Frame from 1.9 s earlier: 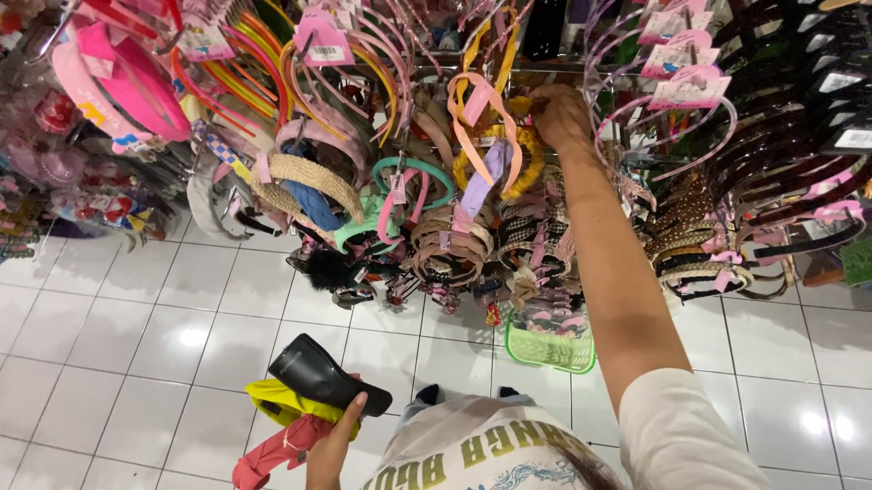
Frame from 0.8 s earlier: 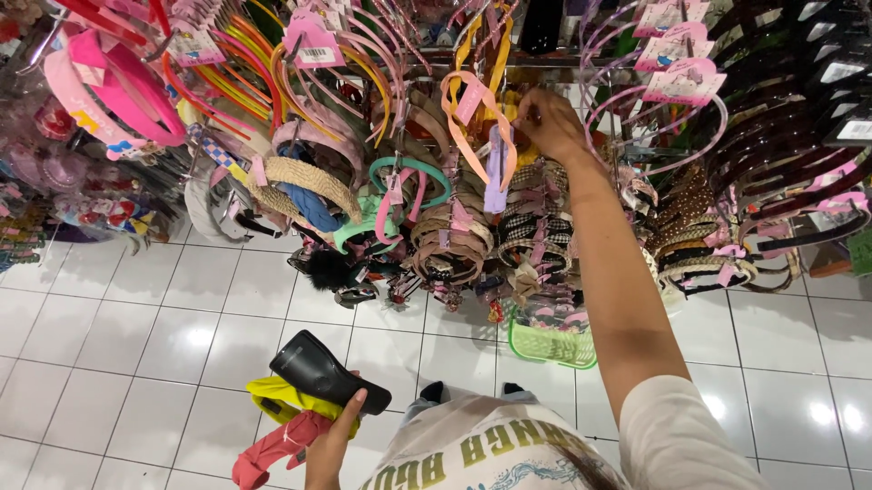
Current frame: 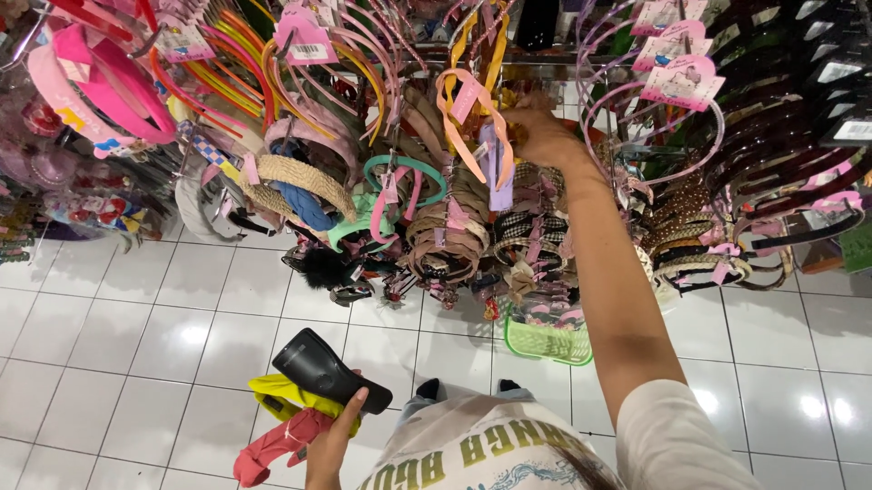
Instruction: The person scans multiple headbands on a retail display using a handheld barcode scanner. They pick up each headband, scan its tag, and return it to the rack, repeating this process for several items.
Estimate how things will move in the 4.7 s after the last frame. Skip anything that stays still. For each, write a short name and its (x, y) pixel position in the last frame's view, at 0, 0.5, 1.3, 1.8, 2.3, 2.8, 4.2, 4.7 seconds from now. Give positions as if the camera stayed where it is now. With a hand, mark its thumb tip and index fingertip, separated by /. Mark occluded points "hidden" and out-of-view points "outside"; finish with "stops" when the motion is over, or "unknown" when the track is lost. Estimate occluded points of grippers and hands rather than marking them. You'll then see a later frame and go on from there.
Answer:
black handheld barcode scanner: (327, 373) (324, 376) (327, 377) (341, 366) (479, 318) (500, 342) (550, 297) (582, 295)
yellow-green fabric headband: (292, 397) (289, 399) (294, 401) (307, 389) (426, 315) (426, 303) (404, 311) (449, 305)
red fabric headband: (279, 445) (277, 449) (281, 447) (291, 434) (390, 352) (384, 314) (422, 378) (394, 300)
lavender ruched headband: hidden hidden hidden hidden (427, 295) (444, 285) (487, 280) (517, 276)
lavender ruched headband: (499, 170) (495, 169) (490, 150) (502, 145) stops
left hand: (363, 392)/(356, 377) (360, 394)/(354, 378) (363, 394)/(357, 377) (375, 387)/(368, 368) (476, 362)/(469, 330) (456, 310)/(457, 298) (493, 305)/(477, 284) (468, 297)/(471, 291)
right hand: (505, 157)/(495, 119) (518, 168)/(523, 139) (507, 149)/(522, 121) (514, 192)/(523, 167) (464, 342)/(463, 331) (497, 372)/(492, 351) (533, 325)/(537, 306) (563, 320)/(569, 302)

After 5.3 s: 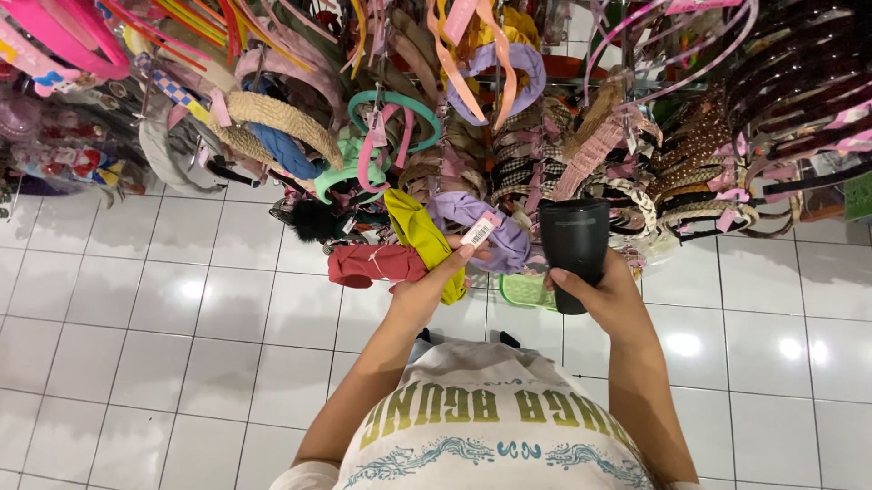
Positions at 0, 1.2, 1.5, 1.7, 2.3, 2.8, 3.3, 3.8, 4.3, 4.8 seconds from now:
black handheld barcode scanner: (574, 248) (523, 279) (515, 298) (512, 255) (491, 305) (486, 306) (486, 313) (539, 244) (572, 184) (560, 164)
yellow-green fabric headband: (425, 241) (463, 258) (473, 262) (457, 270) (386, 256) (378, 269) (378, 272) (410, 264) (434, 183) (457, 182)
red fabric headband: (376, 264) (420, 274) (428, 279) (407, 283) (376, 312) (384, 332) (383, 336) (364, 284) (380, 202) (389, 191)
lavender ruched headband: (482, 229) hidden hidden hidden (440, 192) (431, 200) (432, 210) (464, 249) (511, 175) (513, 158)
left hand: (465, 252)/(475, 242) (509, 302)/(503, 295) (510, 322)/(511, 310) (491, 288)/(499, 284) (437, 244)/(448, 236) (440, 264)/(447, 250) (442, 269)/(448, 255) (440, 261)/(443, 259) (471, 165)/(471, 163) (468, 142)/(473, 136)
right hand: (555, 274)/(556, 259) (542, 318)/(506, 275) (543, 324)/(504, 290) (529, 306)/(506, 266) (502, 303)/(484, 295) (493, 306)/(478, 303) (486, 316)/(476, 307) (509, 276)/(530, 241) (532, 211)/(560, 186) (525, 190)/(554, 167)

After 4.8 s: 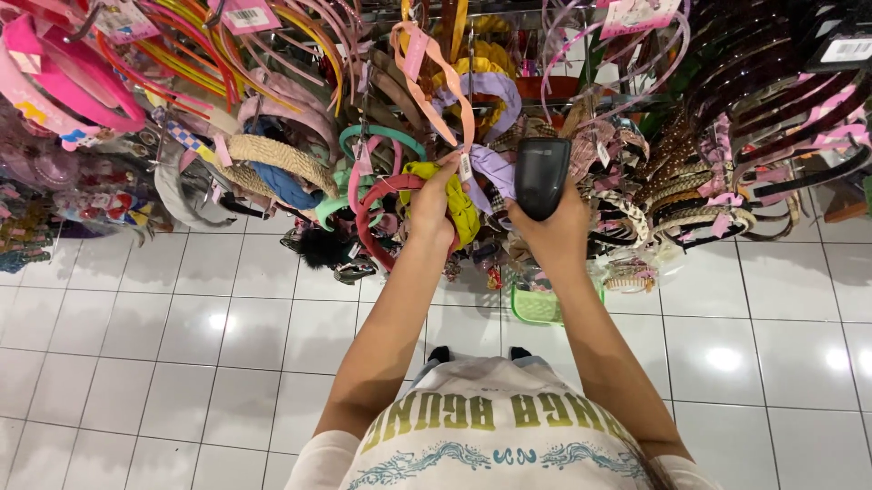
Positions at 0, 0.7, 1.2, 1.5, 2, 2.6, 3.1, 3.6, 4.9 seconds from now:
black handheld barcode scanner: (541, 177) (525, 127) (530, 123) (529, 176) (491, 269) (528, 261) (522, 262) (531, 277) (468, 306)
yellow-green fabric headband: (447, 199) (418, 323) (389, 325) (398, 296) (425, 269) (461, 253) (458, 262) (438, 234) (434, 239)
red fabric headband: (381, 211) (365, 319) (336, 325) (357, 309) (389, 289) (370, 306) (381, 283) (374, 299) (375, 314)
lavender ruched headband: (490, 174) (473, 116) (468, 111) (476, 110) stops
left hand: (454, 161)/(459, 154) (437, 318)/(443, 307) (404, 320)/(412, 308) (388, 290)/(394, 259) (410, 264)/(422, 230) (451, 276)/(447, 261) (456, 282)/(465, 281) (426, 257)/(429, 247) (429, 264)/(435, 255)
right hand: (509, 204)/(535, 180) (494, 147)/(522, 133) (499, 143)/(533, 119) (491, 189)/(528, 173) (461, 300)/(476, 270) (497, 281)/(512, 265) (498, 287)/(506, 266) (527, 277)/(517, 270) (463, 319)/(457, 303)

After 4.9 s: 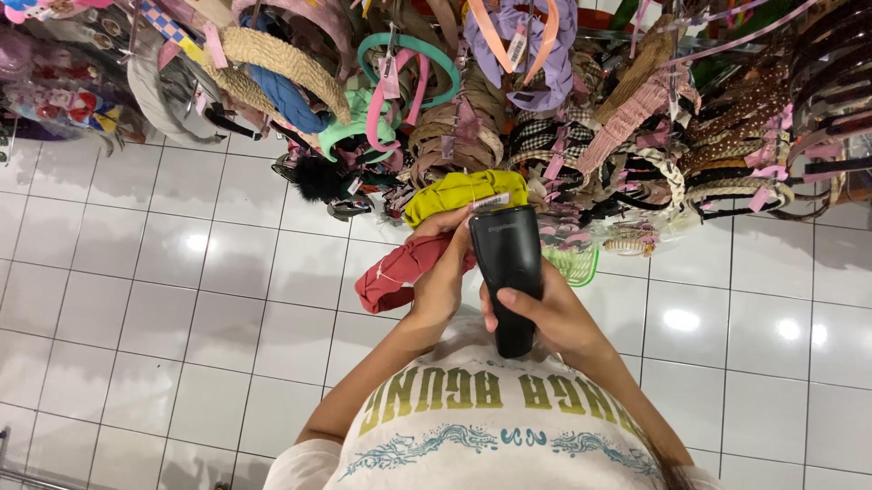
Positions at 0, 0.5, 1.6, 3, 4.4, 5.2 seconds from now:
black handheld barcode scanner: (508, 272) (536, 224) (568, 162) (636, 289) (517, 227) (576, 240)
yellow-green fabric headband: (463, 195) (470, 167) (514, 134) (526, 95) stops
red fabric headband: (401, 272) (410, 211) (453, 129) (400, 77) (436, 231) (490, 225)
left hand: (466, 223)/(470, 213) (463, 188)/(468, 182) (491, 93)/(490, 104) (493, 78)/(470, 68) (418, 185)/(462, 190) (459, 228)/(458, 196)
right hand: (504, 287)/(493, 267) (492, 249)/(522, 218) (532, 172)/(555, 152) (598, 286)/(623, 279) (485, 266)/(500, 231) (537, 261)/(546, 245)

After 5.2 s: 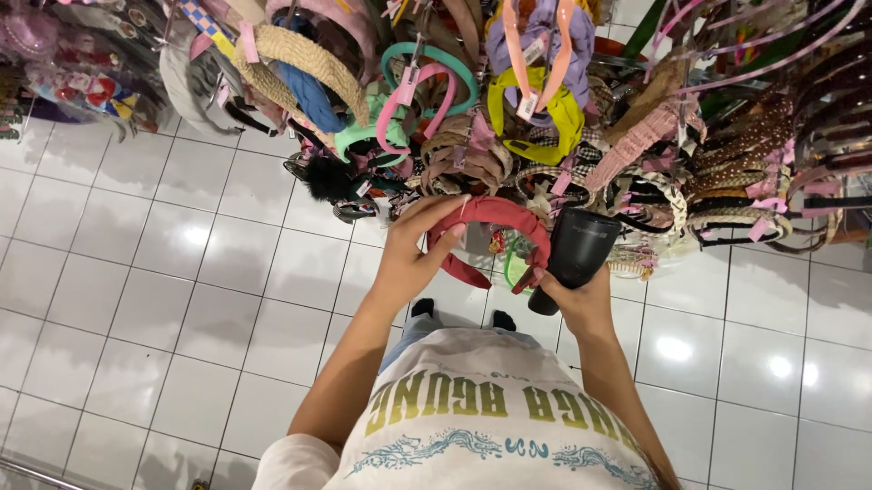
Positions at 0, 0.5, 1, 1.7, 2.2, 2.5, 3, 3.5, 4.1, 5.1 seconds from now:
black handheld barcode scanner: (576, 253) (590, 257) (569, 262) (579, 268) (595, 277) (561, 304) (562, 302) (582, 263) (632, 182) (610, 164)
red fabric headband: (493, 231) (514, 234) (507, 242) (509, 256) (515, 275) (505, 283) (517, 287) (531, 297) (547, 166) (536, 154)
left hand: (463, 231)/(464, 199) (477, 241)/(477, 198) (479, 222)/(490, 213) (492, 232)/(495, 223) (503, 221)/(510, 202) (515, 241)/(526, 225) (525, 245)/(537, 232) (528, 264)/(536, 255) (531, 115)/(530, 106) (529, 99)/(524, 90)
right hand: (537, 271)/(547, 256) (553, 270)/(562, 246) (543, 272)/(545, 258) (555, 283)/(556, 268) (579, 277)/(577, 266) (564, 310)/(556, 283) (555, 312)/(546, 289) (553, 289)/(584, 242) (592, 191)/(635, 180) (576, 180)/(622, 159)

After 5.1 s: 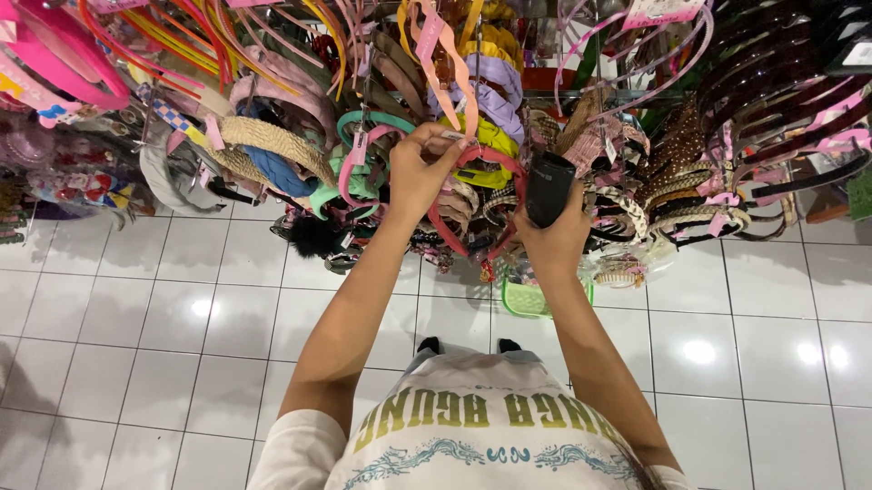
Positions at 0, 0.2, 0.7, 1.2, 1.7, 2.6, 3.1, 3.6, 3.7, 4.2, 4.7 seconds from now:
black handheld barcode scanner: (548, 189) (545, 190) (546, 193) (554, 262) (569, 292) (450, 294) (476, 296) (494, 313) (498, 312) (494, 312) (482, 300)
red fabric headband: (477, 191) (476, 185) (482, 167) (490, 159) (457, 164) stops
bunch of pink, teal and beige headbands: (373, 140) (373, 140) (373, 140) (373, 140) (373, 140) (378, 142) (383, 168) (382, 150) (379, 148) (376, 153) (367, 189)
left hand: (461, 142)/(456, 134) (458, 149)/(456, 138) (464, 152)/(453, 137) (479, 156)/(473, 123) (419, 201)/(412, 171) (347, 178)/(347, 164) (349, 166)/(378, 164) (315, 117)/(357, 102) (313, 121)/(354, 105) (311, 134)/(344, 113) (311, 172)/(340, 155)
right hand: (520, 208)/(557, 184) (519, 206)/(553, 183) (521, 208)/(554, 182) (527, 273)/(551, 256) (539, 302)/(562, 290) (426, 312)/(448, 295) (453, 310)/(478, 297) (469, 323)/(491, 314) (471, 323)/(493, 315) (470, 322)/(489, 312) (460, 315)/(481, 298)

